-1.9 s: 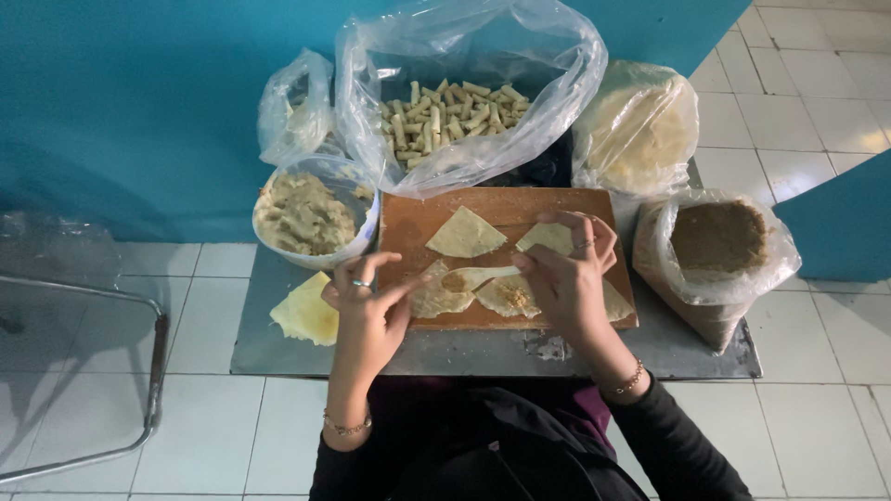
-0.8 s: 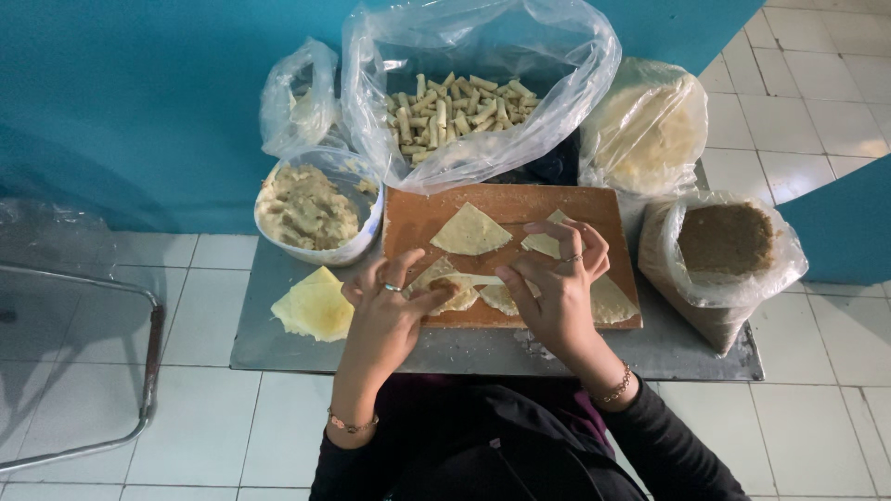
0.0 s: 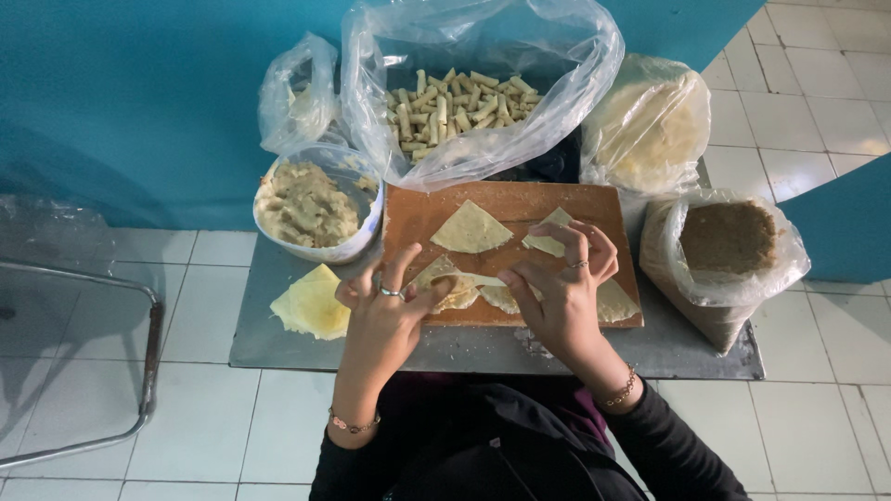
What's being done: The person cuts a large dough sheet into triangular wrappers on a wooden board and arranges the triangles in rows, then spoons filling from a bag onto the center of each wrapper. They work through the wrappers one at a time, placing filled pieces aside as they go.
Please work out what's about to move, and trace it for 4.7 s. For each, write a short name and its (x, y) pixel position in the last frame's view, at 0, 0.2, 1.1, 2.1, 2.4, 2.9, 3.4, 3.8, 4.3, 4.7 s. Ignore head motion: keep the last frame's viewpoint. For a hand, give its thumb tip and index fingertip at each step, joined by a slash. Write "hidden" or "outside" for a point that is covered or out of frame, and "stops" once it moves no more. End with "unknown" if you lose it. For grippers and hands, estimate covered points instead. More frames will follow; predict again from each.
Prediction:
white plastic spoon: (472, 280) (471, 277) (477, 276) (707, 255) (717, 251) (703, 259) (631, 282) stops
left hand: (417, 298)/(451, 287) (420, 303)/(441, 281) (425, 305)/(433, 288) (429, 295)/(454, 273) (441, 299)/(462, 281) (514, 315)/(534, 297) (567, 323)/(593, 296) (571, 320)/(593, 293) (573, 318)/(592, 294) (566, 320)/(587, 298)
right hand: (503, 277)/(514, 273) (505, 279)/(515, 275) (520, 277)/(529, 271) (732, 243)/(734, 249) (773, 247)/(764, 251) (758, 243)/(751, 245) (676, 264)/(675, 252) (669, 271)/(672, 259) (664, 270)/(671, 259) (669, 269)/(677, 254)

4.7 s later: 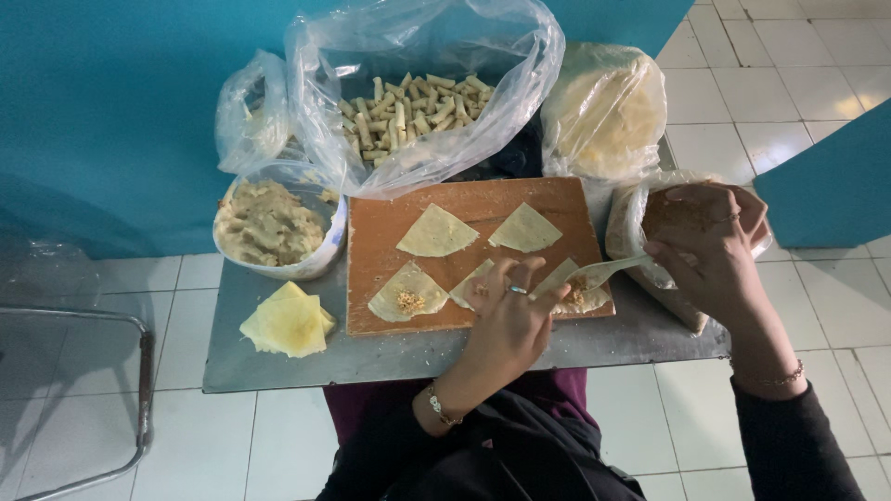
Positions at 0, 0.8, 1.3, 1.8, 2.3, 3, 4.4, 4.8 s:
white plastic spoon: (607, 269) (573, 221) (558, 217) (550, 225) (545, 228) (562, 215) (712, 189) (547, 194)
left hand: (547, 312)/(566, 289) (487, 274)/(493, 255) (493, 276)/(499, 254) (493, 278)/(499, 256) (493, 280)/(499, 258) (470, 253)/(463, 250) (421, 286)/(429, 265) (424, 269)/(434, 242)
right hand: (645, 252)/(650, 236) (611, 200)/(618, 198) (587, 228)/(593, 220) (574, 245)/(581, 236) (572, 252)/(578, 243) (595, 237)/(603, 231) (760, 153)/(765, 172) (576, 156)/(572, 156)

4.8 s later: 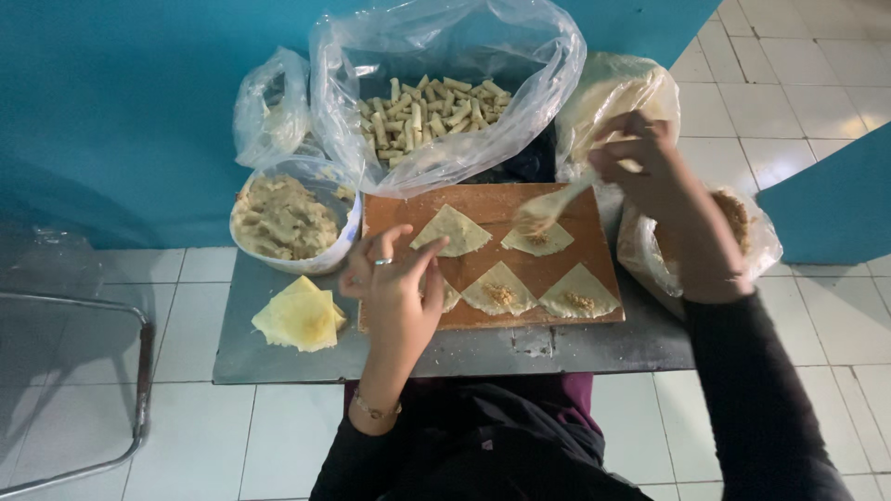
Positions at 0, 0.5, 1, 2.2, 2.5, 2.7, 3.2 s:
white plastic spoon: (557, 200) (479, 209) (479, 209) (486, 206) (515, 212) (588, 221) (690, 239)
left hand: (432, 269)/(444, 243) (428, 273)/(449, 233) (430, 264)/(449, 235) (427, 259)/(432, 239) (433, 250)/(426, 250) (457, 273)/(450, 266) (467, 304)/(457, 288)
right hand: (587, 163)/(583, 163) (496, 180)/(505, 176) (497, 185)/(506, 183) (513, 177)/(521, 182) (552, 182)/(552, 197) (647, 198)/(641, 202) (738, 236)/(736, 240)

